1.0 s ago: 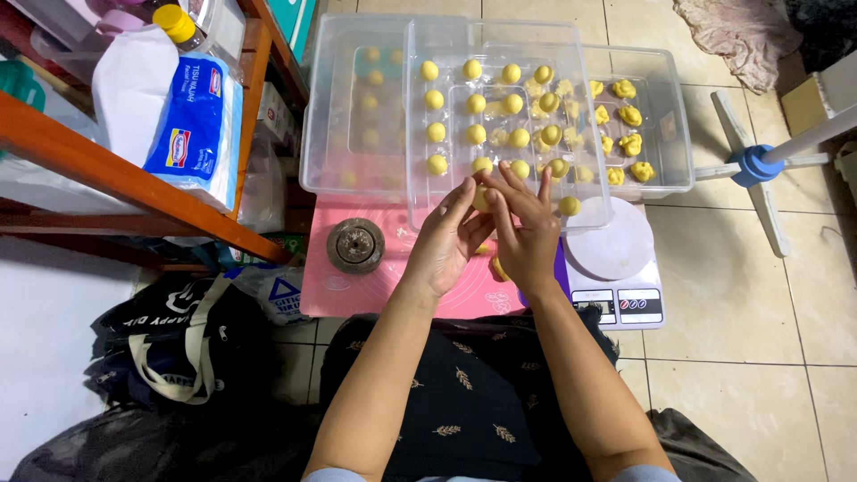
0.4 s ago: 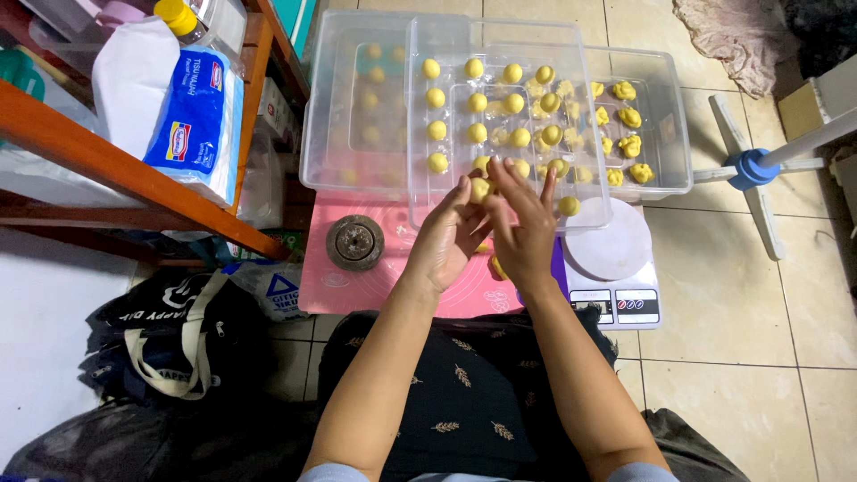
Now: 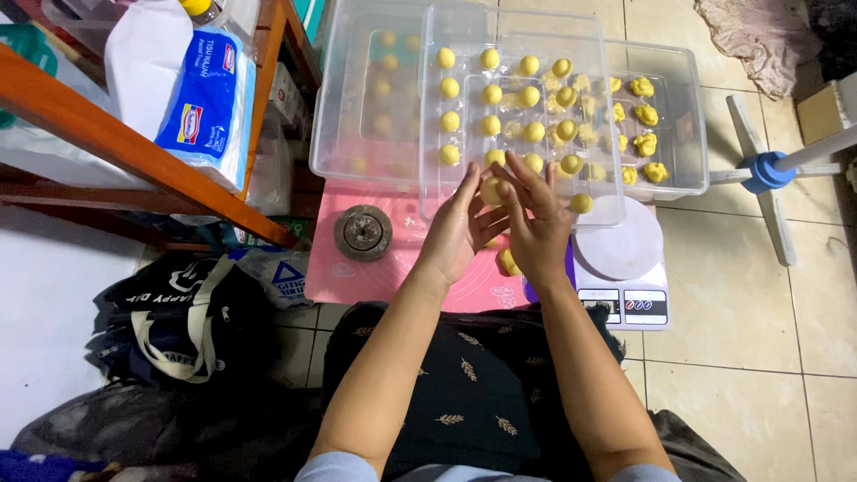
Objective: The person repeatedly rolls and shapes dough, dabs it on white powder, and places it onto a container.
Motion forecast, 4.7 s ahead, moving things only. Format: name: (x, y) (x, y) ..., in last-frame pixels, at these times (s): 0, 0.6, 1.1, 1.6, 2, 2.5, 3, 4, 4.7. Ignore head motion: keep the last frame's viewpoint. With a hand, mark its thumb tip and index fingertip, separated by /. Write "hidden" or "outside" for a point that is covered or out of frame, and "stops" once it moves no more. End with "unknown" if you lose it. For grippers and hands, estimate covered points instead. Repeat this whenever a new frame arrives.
yellow dough ball: (491, 190) (495, 185) (487, 198) (491, 185) (481, 204) (486, 185) (492, 174) (408, 256) (421, 220)
left hand: (475, 161)/(499, 165) (482, 175)/(493, 158) (481, 168)/(505, 170) (483, 172)/(500, 158) (483, 167)/(506, 176) (477, 169)/(494, 162) (453, 164)/(488, 141) (297, 143)/(344, 108) (304, 138)/(343, 110)
right hand: (499, 184)/(501, 158) (488, 189)/(503, 177) (505, 187)/(497, 181) (488, 189)/(500, 176) (486, 196)/(489, 191) (480, 191)/(494, 184) (487, 191)/(503, 166) (412, 260)/(408, 250) (426, 234)/(420, 225)

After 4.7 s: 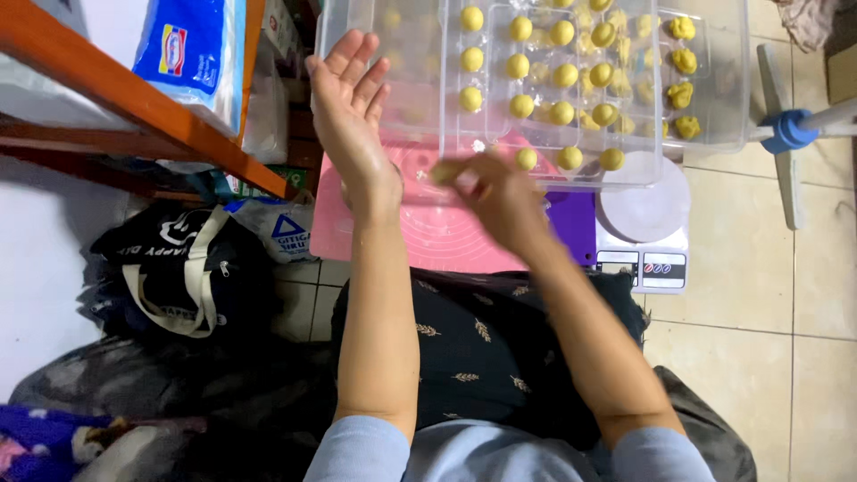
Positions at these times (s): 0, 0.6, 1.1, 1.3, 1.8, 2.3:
yellow dough ball: (442, 173) (474, 146) (473, 146) (473, 146) (448, 134) (365, 95)
clear plastic lid tray of dough balls: (549, 74) (549, 74) (549, 74) (543, 67) (513, 48) (428, 9)
left hand: (315, 69)/(358, 36) (348, 59)/(388, 37) (427, 73)/(426, 79) (439, 136)/(423, 154) (408, 148)/(392, 148) (377, 122)/(337, 107)
right hand: (445, 188)/(439, 178) (475, 139)/(471, 135) (499, 116)/(511, 106) (613, 89)/(642, 70) (616, 121)/(625, 101) (525, 85)/(536, 50)

